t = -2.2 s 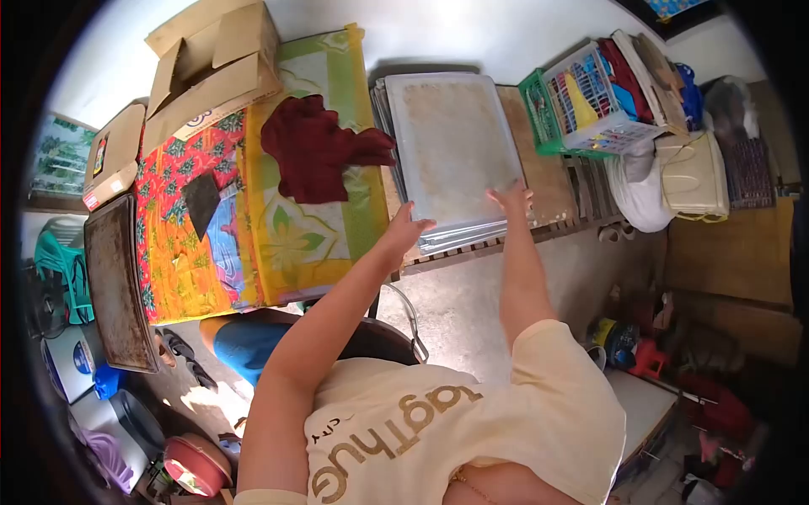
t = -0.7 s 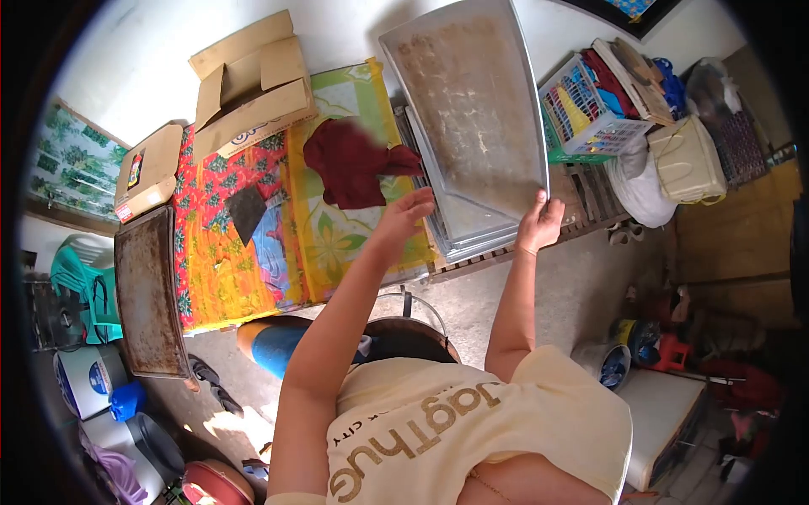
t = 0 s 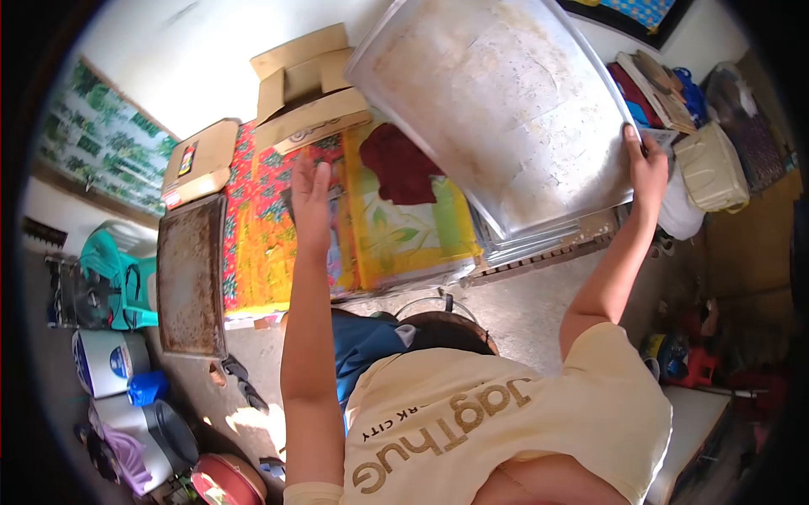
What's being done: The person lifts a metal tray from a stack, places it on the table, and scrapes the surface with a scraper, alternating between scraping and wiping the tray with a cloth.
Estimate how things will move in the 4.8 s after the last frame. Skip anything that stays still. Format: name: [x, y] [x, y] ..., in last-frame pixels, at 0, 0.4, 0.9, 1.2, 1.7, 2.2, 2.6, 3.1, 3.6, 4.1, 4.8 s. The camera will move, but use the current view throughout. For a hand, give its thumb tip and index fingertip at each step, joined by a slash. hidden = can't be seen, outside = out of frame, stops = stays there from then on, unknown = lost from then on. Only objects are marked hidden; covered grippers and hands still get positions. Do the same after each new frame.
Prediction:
silver metal baking tray: [503, 111] [341, 212] [321, 263] [328, 262] [327, 260] [312, 261] [320, 248] [319, 249] [318, 251] [318, 251] [309, 256]
flat metal scraper: [288, 202] [288, 202] [288, 202] [292, 194] [308, 163] [347, 171] [360, 189] [357, 193] [339, 200] [320, 231] [329, 175]
left hand: [322, 165]/[306, 150] [240, 270]/[247, 267] [263, 337]/[267, 334] [271, 336]/[277, 334] [259, 316]/[263, 319] [254, 330]/[264, 335] [280, 310]/[272, 312] [284, 312]/[262, 306] stops
right hand: [624, 126]/[631, 136] [425, 131]/[434, 137] [341, 185]/[350, 172] [307, 189]/[314, 167] [323, 150]/[333, 140] [365, 147]/[363, 139] [362, 184]/[366, 156] [358, 191]/[359, 164] [343, 197]/[339, 173] [329, 231]/[319, 208] [333, 175]/[334, 151]

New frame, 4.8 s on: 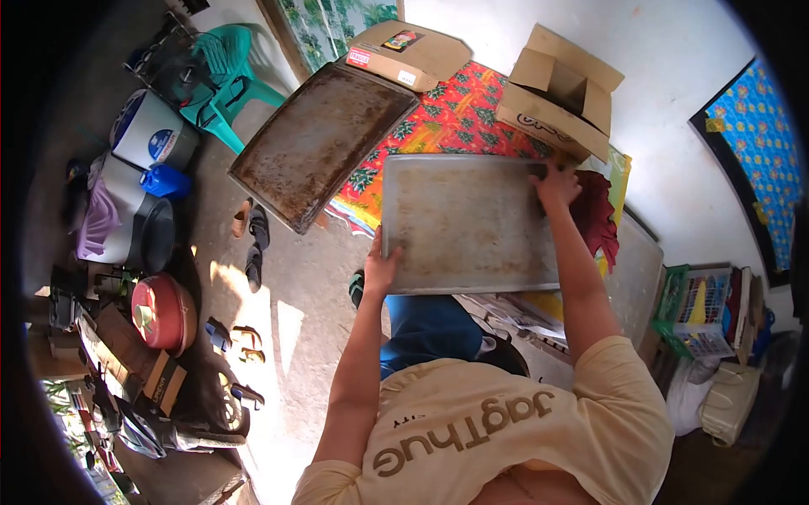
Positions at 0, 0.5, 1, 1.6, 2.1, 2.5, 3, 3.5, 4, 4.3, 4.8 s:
flat metal scraper: [538, 178] [508, 190] [480, 191] [465, 220] [549, 231] [528, 223] [490, 233] [480, 236] [538, 199] [542, 186] [550, 179]
right hand: [532, 179]/[548, 161] [503, 189]/[516, 171] [476, 192]/[483, 173] [456, 227]/[470, 206] [541, 234]/[560, 215] [521, 223]/[539, 204] [486, 237]/[497, 214] [473, 235]/[487, 211] [535, 197]/[549, 182] [541, 185]/[555, 169] [543, 178]/[559, 163]

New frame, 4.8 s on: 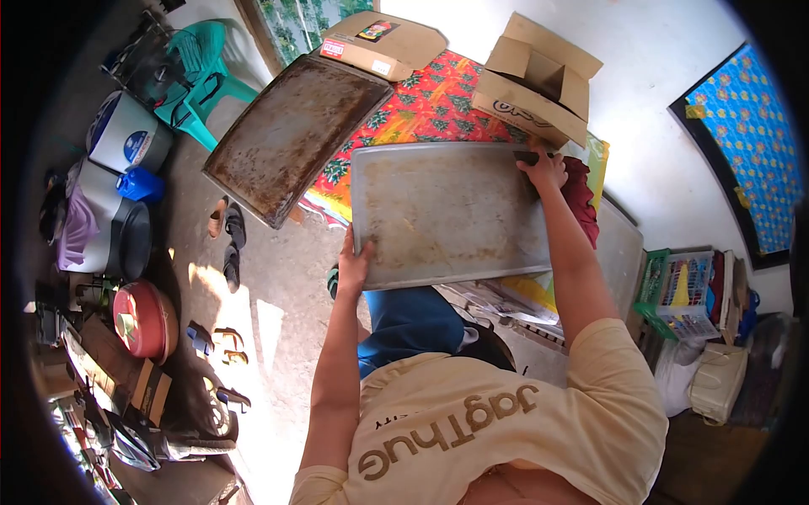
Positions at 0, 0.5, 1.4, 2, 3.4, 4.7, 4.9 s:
flat metal scraper: [527, 165] [457, 175] [401, 210] [400, 154] [379, 204] [536, 212] [492, 232]
right hand: [520, 164]/[536, 149] [449, 176]/[458, 156] [401, 224]/[400, 201] [401, 161]/[401, 139] [383, 220]/[376, 197] [527, 213]/[549, 198] [490, 231]/[507, 209]

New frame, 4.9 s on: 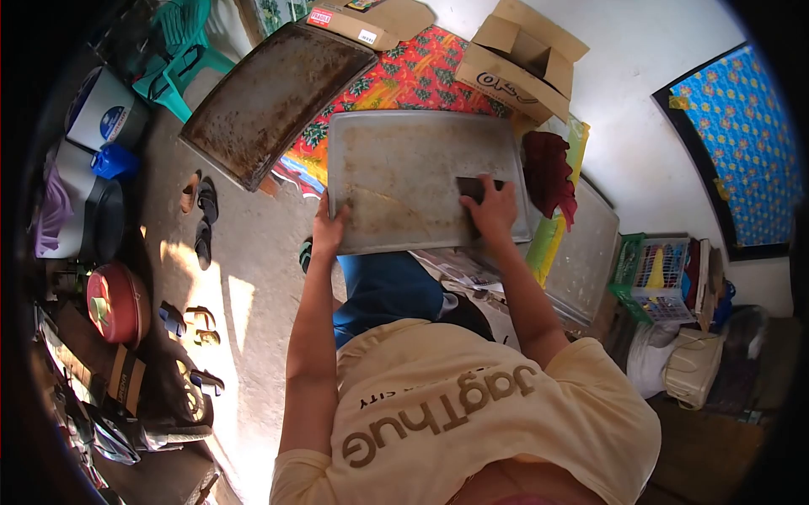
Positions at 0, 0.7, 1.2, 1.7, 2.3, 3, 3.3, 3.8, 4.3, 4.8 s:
flat metal scraper: [471, 198] [513, 169] [513, 141] [480, 134] [395, 139] [366, 140] [365, 150] [370, 114] [368, 129] [385, 174]
right hand: [470, 197]/[488, 176] [508, 164]/[528, 154] [506, 140]/[522, 128] [473, 135]/[484, 118] [389, 153]/[392, 133] [367, 148]/[363, 129] [364, 164]/[356, 144] [372, 121]/[373, 100] [365, 139]/[367, 117] [382, 182]/[383, 159]

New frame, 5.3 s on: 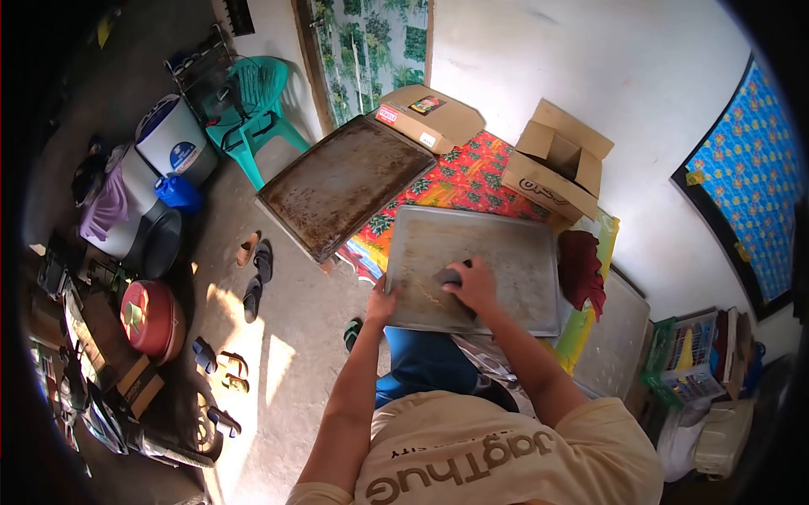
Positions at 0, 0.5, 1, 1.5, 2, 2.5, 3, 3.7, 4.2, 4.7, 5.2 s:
flat metal scraper: [450, 280] [524, 279] [525, 265] [516, 281] [444, 285] [458, 293] [390, 291] [343, 284] [445, 277] [414, 284] [420, 271]
left hand: [401, 286]/[386, 272] [400, 285]/[388, 274] [401, 288]/[387, 277] [402, 290]/[390, 279] [399, 290]/[387, 279] [384, 322]/[386, 313] [379, 325]/[382, 318] [368, 334]/[371, 327] [379, 324]/[379, 316] [390, 322]/[388, 309] [390, 322]/[387, 309]
right hand: [448, 287]/[455, 268] [517, 283]/[536, 267] [520, 266]/[539, 253] [508, 284]/[525, 267] [440, 283]/[453, 265] [453, 298]/[466, 272] [389, 291]/[399, 265] [361, 301]/[341, 287] [455, 265]/[455, 250] [415, 286]/[422, 264] [420, 275]/[425, 253]

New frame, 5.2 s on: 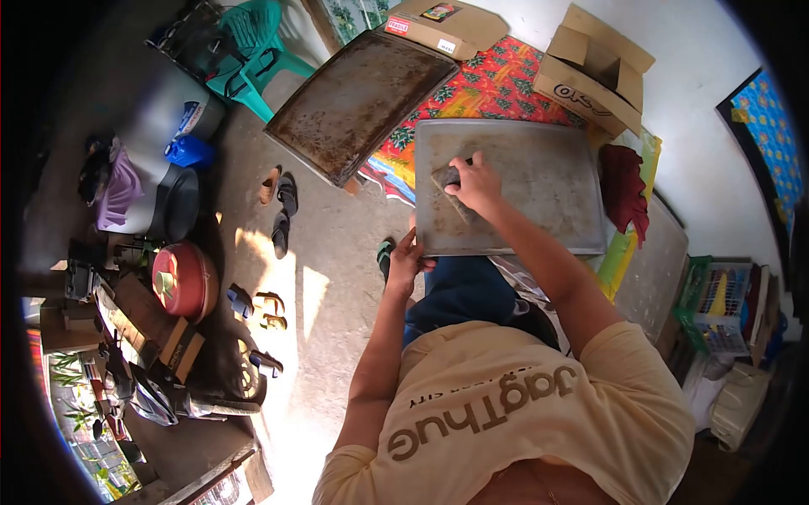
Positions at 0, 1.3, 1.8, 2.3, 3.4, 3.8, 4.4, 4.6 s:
flat metal scraper: [450, 186] [510, 184] [474, 201] [597, 161] [463, 143] [446, 168] [450, 184] [460, 189]
right hand: [451, 190]/[454, 165] [504, 188]/[516, 167] [472, 203]/[479, 181] [592, 157]/[611, 152] [459, 140]/[466, 121] [447, 170]/[444, 152] [453, 190]/[448, 171] [461, 196]/[458, 177]

